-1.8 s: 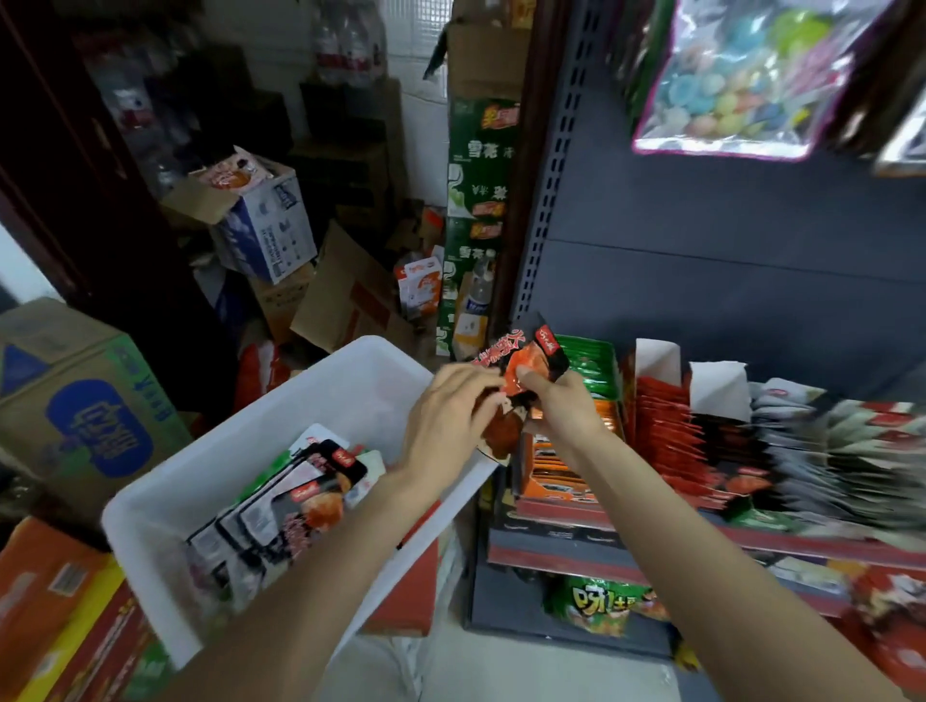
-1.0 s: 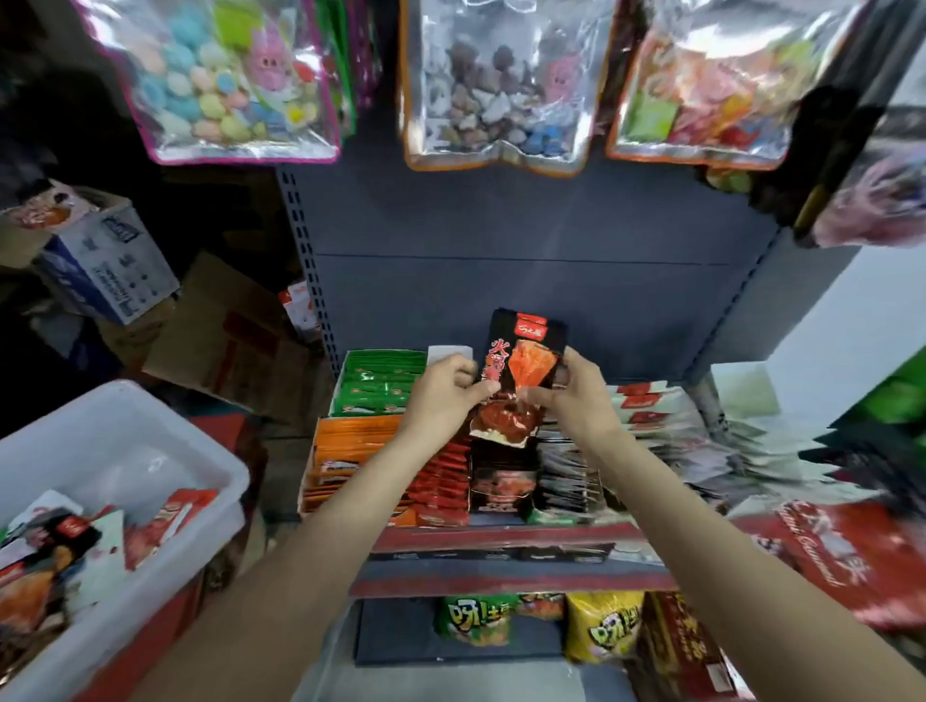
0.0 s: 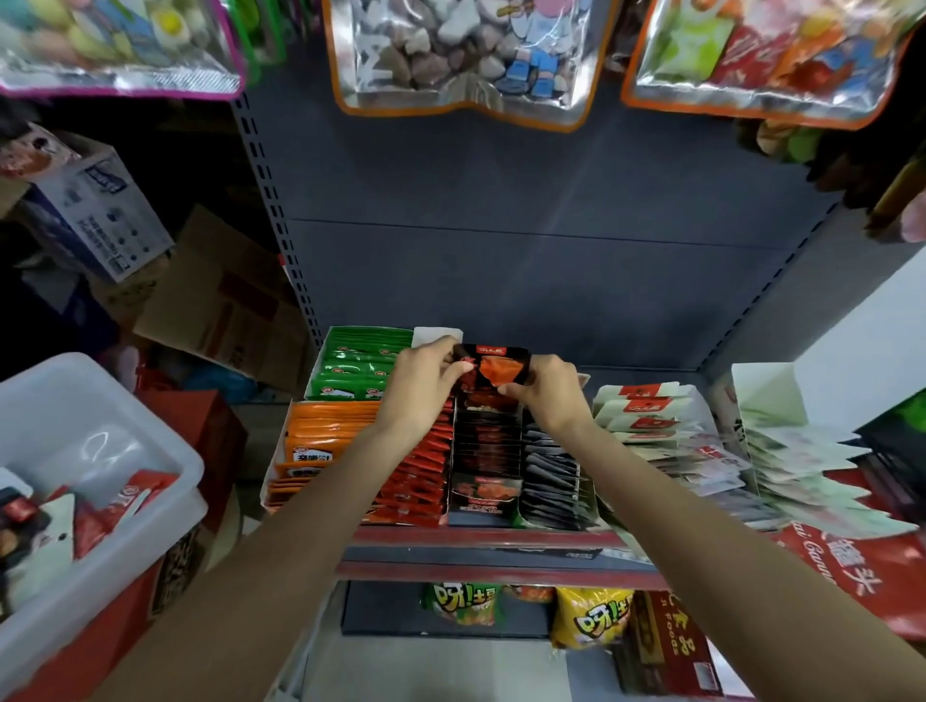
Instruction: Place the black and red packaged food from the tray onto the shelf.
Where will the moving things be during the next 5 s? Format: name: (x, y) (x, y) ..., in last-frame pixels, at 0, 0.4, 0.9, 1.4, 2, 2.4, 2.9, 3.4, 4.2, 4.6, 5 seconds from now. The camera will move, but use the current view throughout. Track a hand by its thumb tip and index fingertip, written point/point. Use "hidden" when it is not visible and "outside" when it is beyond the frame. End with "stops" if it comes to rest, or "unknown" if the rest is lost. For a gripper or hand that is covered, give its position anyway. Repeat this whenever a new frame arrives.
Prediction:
black and red snack packets: (491, 376) (495, 391) (487, 402) hidden hidden hidden hidden hidden hidden hidden hidden
black and red snack packets: outside outside outside outside outside outside outside (88, 435) (481, 329) (495, 342) (498, 349)
left hand: (469, 362)/(463, 355) (476, 378)/(479, 366) (463, 388)/(471, 383) (249, 405)/(263, 391) outside outside outside (63, 472)/(96, 417) (449, 344)/(441, 322) (472, 324)/(475, 312) (471, 330)/(467, 325)
right hand: (500, 384)/(505, 377) (503, 387)/(497, 388) (517, 395)/(503, 393) (285, 413)/(275, 405) outside outside/(42, 501) (3, 465)/(44, 451) (101, 403)/(122, 398) (479, 342)/(488, 316) (502, 347)/(504, 329) (509, 352)/(511, 344)

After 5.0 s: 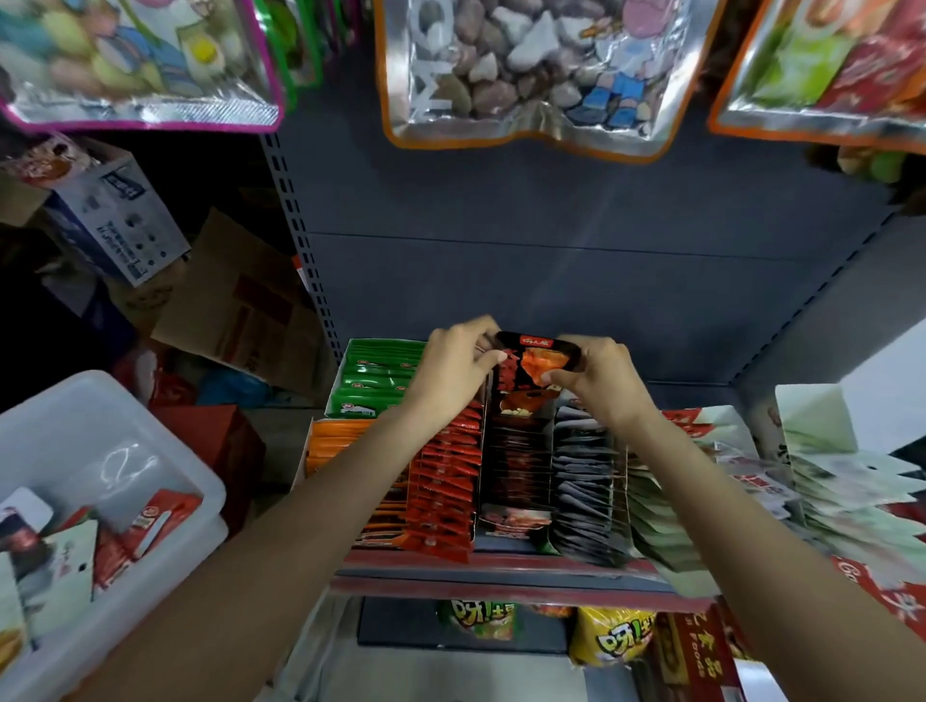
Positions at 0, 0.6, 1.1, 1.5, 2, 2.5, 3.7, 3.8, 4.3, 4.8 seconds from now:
black and red snack packets: (531, 373) (521, 395) (508, 404) hidden hidden hidden hidden hidden hidden hidden
cream enoki mushroom packets: (32, 593) (32, 593) (32, 593) (32, 593) (27, 633) (24, 587) (488, 418) (540, 417) (739, 352) (702, 376)
left hand: (502, 353)/(498, 347) (487, 378)/(499, 371) (472, 390)/(478, 379) (197, 440)/(212, 426) outside outside (489, 394)/(471, 365) (527, 403)/(516, 374) (682, 417)/(646, 367) (675, 461)/(675, 448)
right hand: (542, 376)/(545, 369) (525, 389)/(528, 391) (504, 391)/(499, 373) (227, 448)/(218, 437) (24, 574)/(84, 517) (86, 499)/(92, 493) (492, 375)/(533, 355) (555, 370)/(591, 345) (748, 384)/(758, 361) (720, 405)/(715, 384)

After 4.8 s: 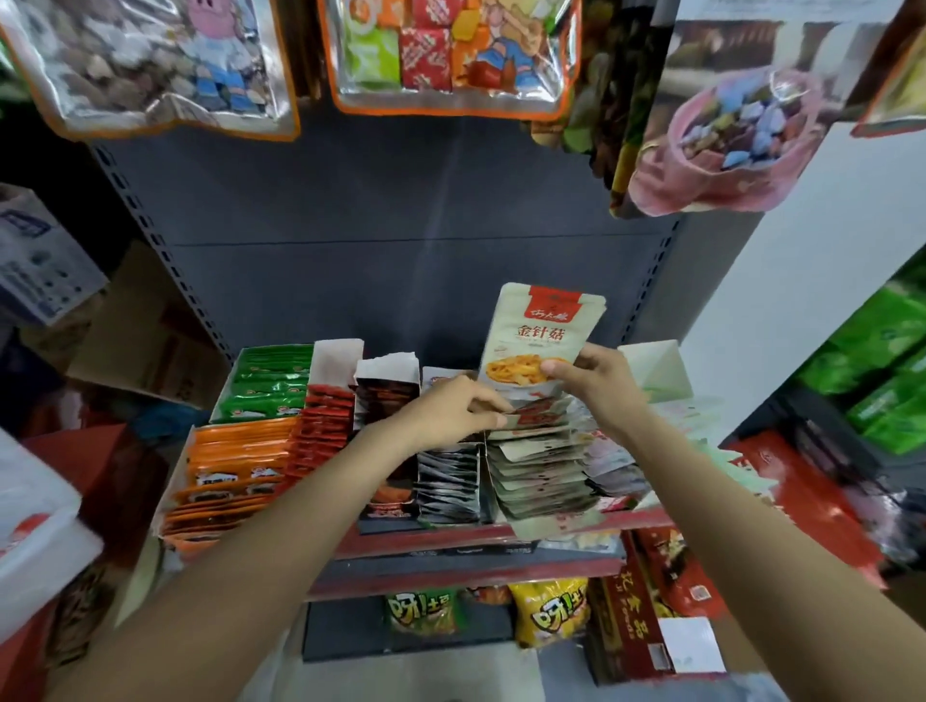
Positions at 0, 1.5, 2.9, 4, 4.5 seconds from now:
cream enoki mushroom packets: (535, 343) (531, 390) hidden hidden hidden
slim red snack packets: hidden hidden outside outside (146, 372)
left hand: (507, 420)/(514, 410) (507, 376)/(514, 378) outside outside (155, 383)/(165, 355)
right hand: (544, 365)/(539, 347) (552, 379)/(546, 383) outside/(9, 534) outside (196, 355)/(199, 361)

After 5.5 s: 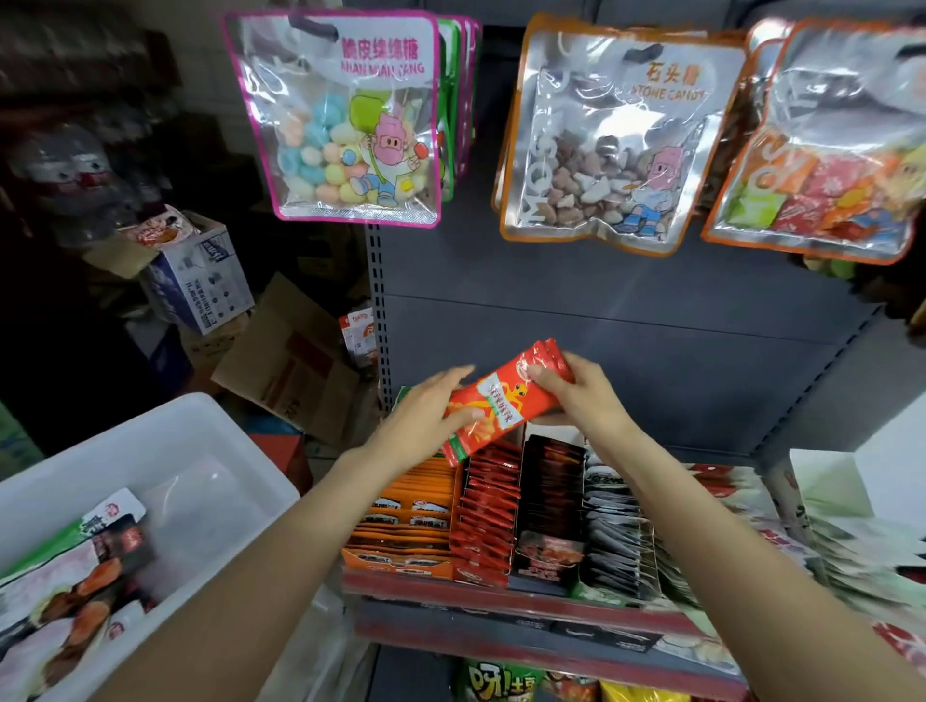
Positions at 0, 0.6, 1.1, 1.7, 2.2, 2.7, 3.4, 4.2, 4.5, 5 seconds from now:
black and red snack packets: (80, 586) (80, 586) (80, 586) (80, 586) (80, 586) (80, 586) (64, 643) (179, 452) (247, 421) (535, 422)
slim red snack packets: (503, 401) (518, 403) (501, 404) (496, 422) (499, 415) stops
left hand: (482, 407)/(472, 354) (470, 438)/(489, 420) (479, 430)/(486, 428) (477, 434)/(481, 430) (415, 413)/(422, 405) (82, 524)/(91, 510) (57, 617)/(66, 559) (124, 484)/(156, 435) (217, 423)/(219, 411) (509, 412)/(502, 423)
right hand: (525, 369)/(526, 364) (528, 395)/(538, 370) (515, 390)/(513, 373) (499, 412)/(495, 402) (446, 402)/(439, 398) (135, 514)/(158, 490) (117, 570)/(141, 546) (174, 440)/(193, 433) (249, 417)/(274, 403) (531, 438)/(538, 427)

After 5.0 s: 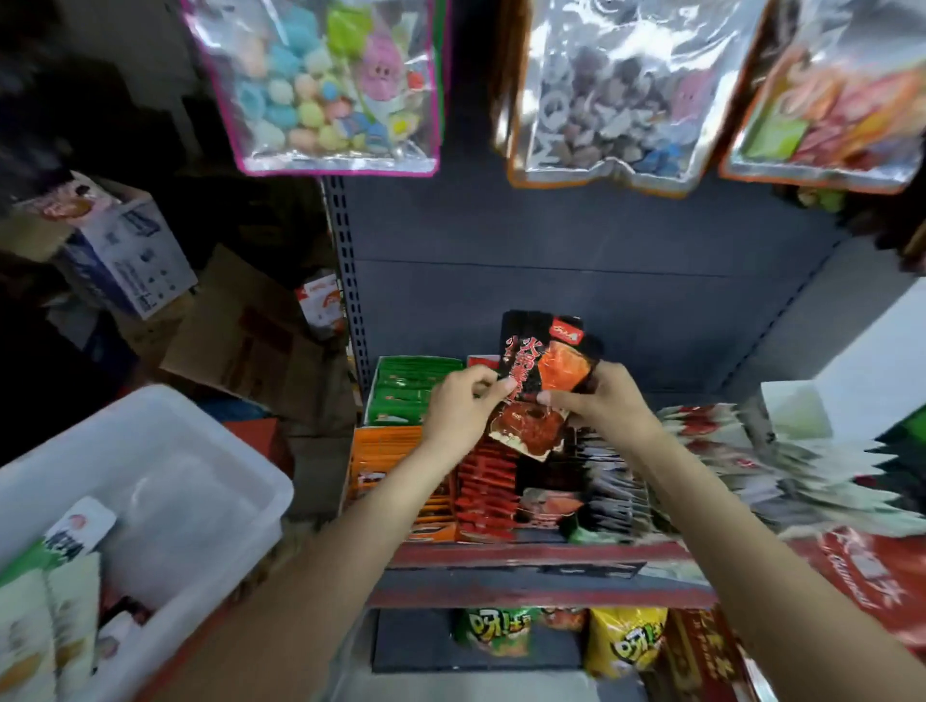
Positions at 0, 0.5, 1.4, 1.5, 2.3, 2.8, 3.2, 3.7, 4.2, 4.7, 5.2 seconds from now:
black and red snack packets: (540, 382) (579, 345) (549, 402) (547, 400) hidden hidden hidden hidden hidden hidden hidden
cream enoki mushroom packets: (43, 637) (43, 637) (43, 637) (43, 637) (43, 637) (72, 652) (101, 637) (181, 490) (411, 373) (662, 378) (757, 343)
left hand: (512, 374)/(504, 386) (532, 429)/(541, 417) (530, 419)/(535, 405) (529, 417)/(535, 403) (270, 438)/(276, 432) (8, 683)/(6, 583) (28, 656)/(21, 562) (97, 507)/(125, 506) (389, 439)/(397, 410) (623, 397)/(620, 382) (679, 452)/(689, 435)
right hand: (538, 399)/(543, 386) (579, 356)/(586, 353) (557, 391)/(546, 391) (552, 390)/(542, 386) (341, 434)/(330, 422) (24, 620)/(86, 559) (75, 603)/(123, 558) (199, 473)/(205, 455) (403, 387)/(393, 384) (675, 396)/(674, 374) (765, 373)/(760, 351)

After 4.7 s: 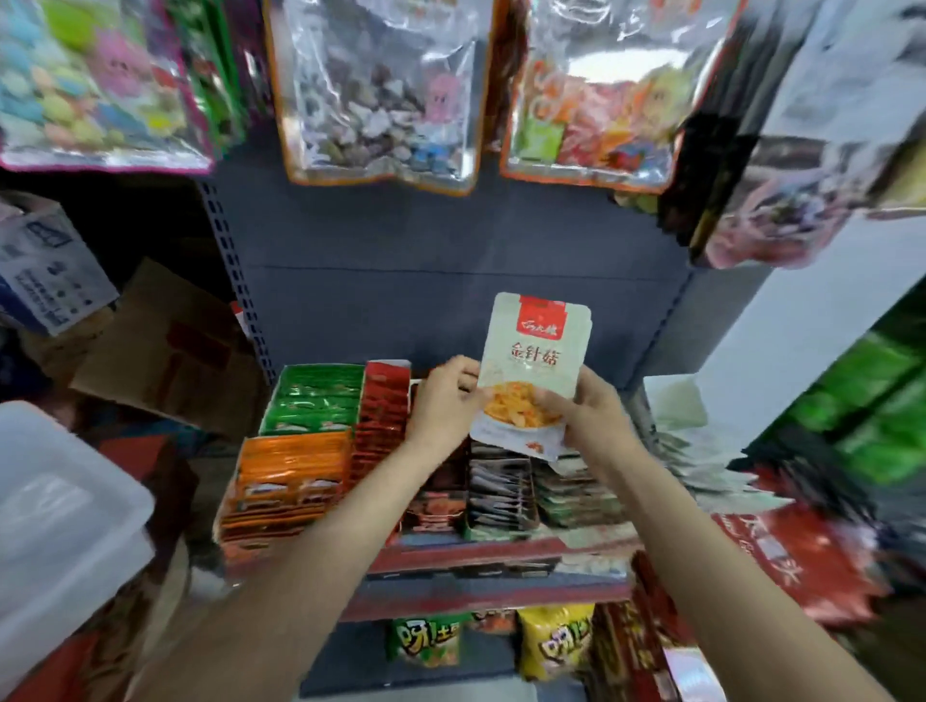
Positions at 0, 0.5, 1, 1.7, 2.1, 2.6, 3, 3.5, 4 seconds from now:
cream enoki mushroom packets: (530, 375) (612, 339) (568, 391) (566, 411) hidden hidden hidden hidden hidden
left hand: (488, 394)/(486, 380) (550, 447)/(563, 430) (556, 396)/(543, 366) (547, 401)/(559, 411) (504, 393)/(508, 381) outside/(16, 512) outside outside outside
right hand: (531, 391)/(532, 370) (618, 367)/(617, 346) (590, 418)/(575, 395) (599, 403)/(592, 407) (534, 395)/(519, 377) (67, 531)/(63, 505) outside outside outside

